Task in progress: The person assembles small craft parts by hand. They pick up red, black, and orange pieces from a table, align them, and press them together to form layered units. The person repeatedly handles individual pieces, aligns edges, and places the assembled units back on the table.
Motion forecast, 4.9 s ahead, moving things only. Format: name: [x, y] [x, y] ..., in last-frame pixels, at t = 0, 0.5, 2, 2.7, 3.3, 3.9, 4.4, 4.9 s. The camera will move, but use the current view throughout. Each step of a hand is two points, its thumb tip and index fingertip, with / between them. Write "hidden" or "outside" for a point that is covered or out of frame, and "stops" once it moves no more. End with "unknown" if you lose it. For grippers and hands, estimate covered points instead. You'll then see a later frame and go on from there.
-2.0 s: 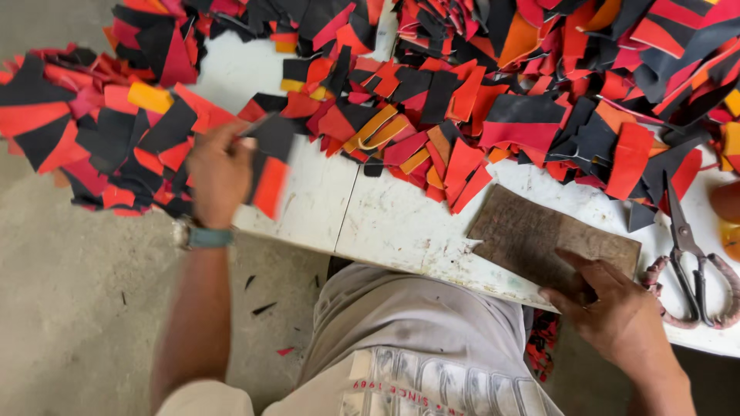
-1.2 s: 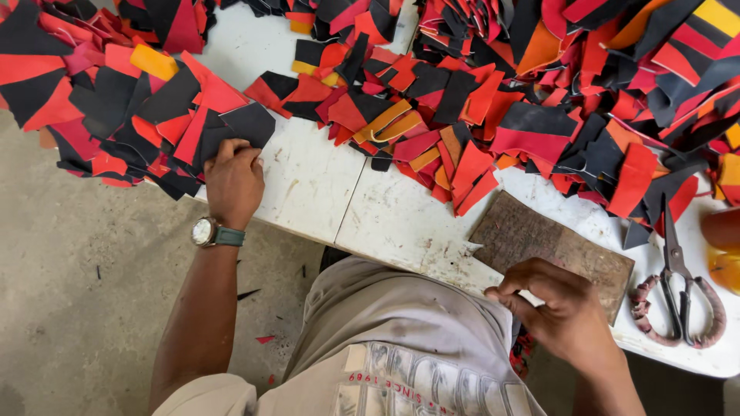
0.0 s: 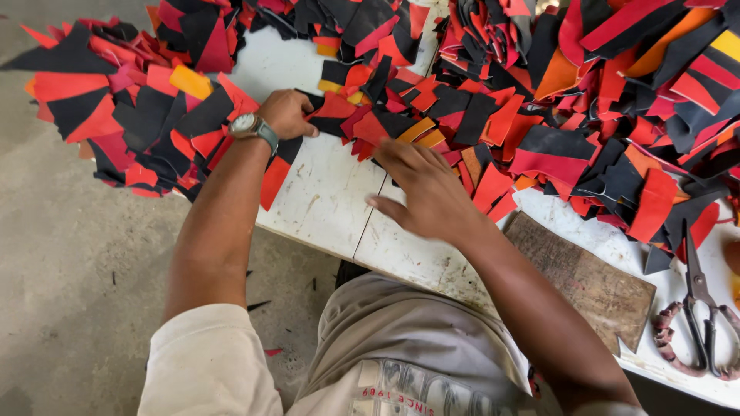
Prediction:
red and black leather patch with a pointed red strip: [305, 102] [270, 71] [569, 255] [569, 257] [565, 289] [582, 224] [566, 234] [556, 279]
left hand: [327, 137]/[319, 106] [272, 59]/[277, 54] [526, 253]/[557, 232] [526, 252]/[537, 235] [522, 249]/[533, 281] [568, 245]/[572, 214] [566, 258]/[569, 239] [557, 273]/[562, 257]
right hand: [374, 202]/[381, 153] [320, 169]/[330, 124] [602, 265]/[576, 240] [588, 262]/[588, 242] [575, 272]/[568, 256] [587, 261]/[597, 236] [569, 256]/[588, 258] [561, 283]/[578, 264]

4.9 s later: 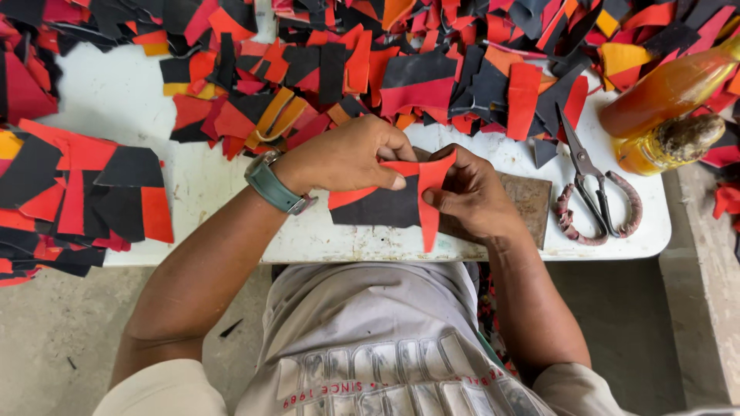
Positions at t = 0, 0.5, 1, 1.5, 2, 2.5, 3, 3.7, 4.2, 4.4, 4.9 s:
red and black leather patch with a pointed red strip: [395, 196] [409, 194] [405, 191] [405, 193] [406, 192] [408, 193] [406, 193] [409, 197] stops
left hand: [405, 189]/[412, 173] [411, 204]/[414, 185] [403, 175]/[413, 168] [403, 186]/[403, 176] [403, 181]/[403, 150] [403, 178]/[404, 140] [405, 181]/[408, 147] [409, 173]/[401, 175] [411, 167]/[408, 171] [412, 168]/[408, 172] [408, 174]/[405, 173]
right hand: [422, 196]/[429, 174] [433, 203]/[431, 174] [428, 179]/[437, 168] [426, 192]/[431, 170] [416, 185]/[429, 173] [417, 184]/[424, 167] [427, 178]/[434, 167] [427, 174]/[428, 166] [430, 174]/[431, 163] [428, 172]/[431, 165] [419, 175]/[425, 170]

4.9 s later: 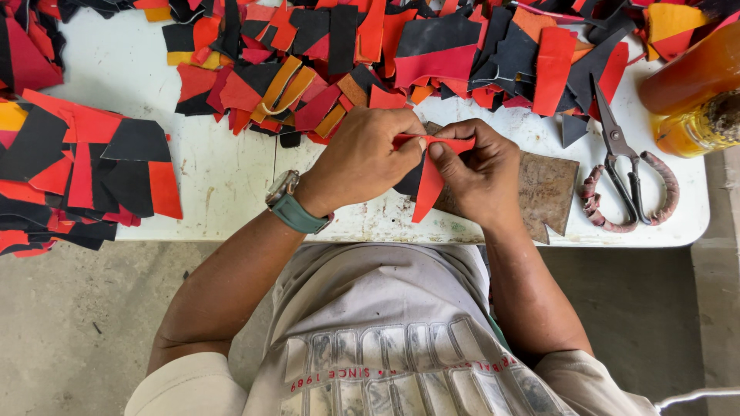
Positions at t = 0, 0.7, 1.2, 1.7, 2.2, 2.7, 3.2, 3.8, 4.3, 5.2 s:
red and black leather patch with a pointed red strip: [424, 171] [405, 95] [412, 102] [420, 111] [415, 107] [411, 97] [421, 108] [466, 165] [453, 175] [462, 190]
flat brown rectangular slab: [505, 186] [505, 186] [505, 186] [505, 186] [505, 186] [505, 186] [505, 186] [505, 186] [473, 193] [469, 213]
left hand: [418, 145]/[415, 144] [416, 148]/[417, 144] [415, 144]/[417, 128] [415, 163]/[420, 128] [418, 163]/[417, 140] [419, 146]/[422, 138] [431, 138]/[423, 124] [411, 153]/[409, 142] [408, 183]/[401, 164] [417, 184]/[425, 160]
right hand: [430, 147]/[437, 141] [455, 135]/[457, 126] [450, 151]/[447, 142] [441, 171]/[440, 146] [435, 165]/[440, 138] [428, 157]/[429, 137] [440, 144]/[434, 136] [489, 160]/[490, 161] [498, 166]/[501, 153] [510, 222]/[531, 179]

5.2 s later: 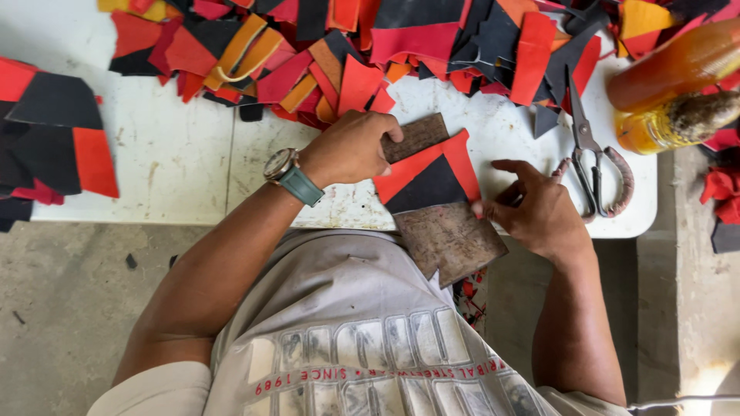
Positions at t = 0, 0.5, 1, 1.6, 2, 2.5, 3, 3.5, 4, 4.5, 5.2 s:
red and black leather patch with a pointed red strip: [430, 176] [430, 176] [433, 171] [404, 165] [328, 136] [43, 115] [54, 136] stops
red and black leather patch with an orange strip: [202, 46] [202, 46] [202, 46] [202, 46] [202, 46] [202, 46] [214, 31] [233, 26] [137, 4] [333, 107] [380, 174]
flat brown rectangular slab: [437, 200] [436, 201] [435, 210] [435, 210] [435, 210] [424, 199] [428, 183] [428, 183] [428, 183] [433, 198] [428, 174]
left hand: [386, 168]/[394, 143] [385, 160]/[388, 151] [431, 162]/[426, 139] [403, 140]/[407, 123] [301, 130]/[300, 123] [34, 120]/outside [230, 32]/[201, 15] [233, 26]/[219, 26] outside [288, 70]/[303, 59] [387, 134]/[399, 133]
right hand: [475, 209]/[497, 167] [477, 236]/[492, 183] [470, 209]/[488, 156] [425, 168]/[434, 129] [411, 186]/[419, 148] [412, 197]/[420, 162] [281, 143]/[273, 91] [270, 126]/[249, 63] [279, 157]/[248, 66] [404, 201]/[427, 149] [436, 148]/[455, 118]

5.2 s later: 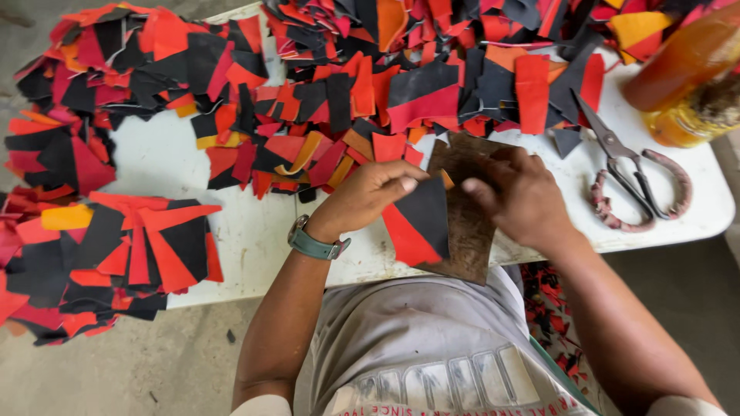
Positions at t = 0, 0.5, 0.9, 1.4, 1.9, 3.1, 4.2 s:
red and black leather patch with an orange strip: [421, 217] [484, 209] [468, 192] [476, 213] [467, 207] stops
left hand: [416, 182]/[427, 178] [425, 204]/[436, 196] [431, 208]/[433, 200] [435, 216]/[426, 228] [424, 203]/[415, 220] [428, 213]/[403, 210] [490, 236]/[490, 205]
right hand: [466, 183]/[478, 153] [525, 201]/[524, 182] [530, 210]/[524, 179] [524, 221]/[522, 209] [510, 214]/[519, 190] [511, 215]/[517, 184] [570, 184]/[555, 176]

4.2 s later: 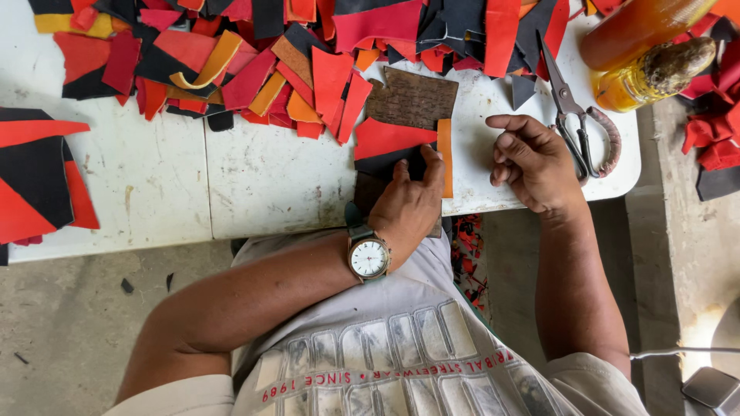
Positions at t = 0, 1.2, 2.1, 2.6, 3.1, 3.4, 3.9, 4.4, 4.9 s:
red and black leather patch with an orange strip: [405, 148] [414, 149] [412, 149] [415, 150] [415, 151] [416, 138] [424, 152] [419, 151] [440, 113]
left hand: [425, 184]/[428, 151] [423, 198]/[442, 167] [453, 243]/[446, 162] [452, 234]/[450, 163] [452, 233]/[450, 159] [438, 200]/[448, 166] [401, 178]/[441, 175] [396, 189]/[418, 166] [406, 193]/[407, 184]
right hand: [508, 136]/[495, 126] [452, 121]/[453, 109] [470, 93]/[466, 79] [470, 96]/[466, 74] [472, 99]/[464, 77] [474, 91]/[462, 81] [484, 81]/[461, 78] [454, 149]/[468, 132] [464, 107]/[477, 91]

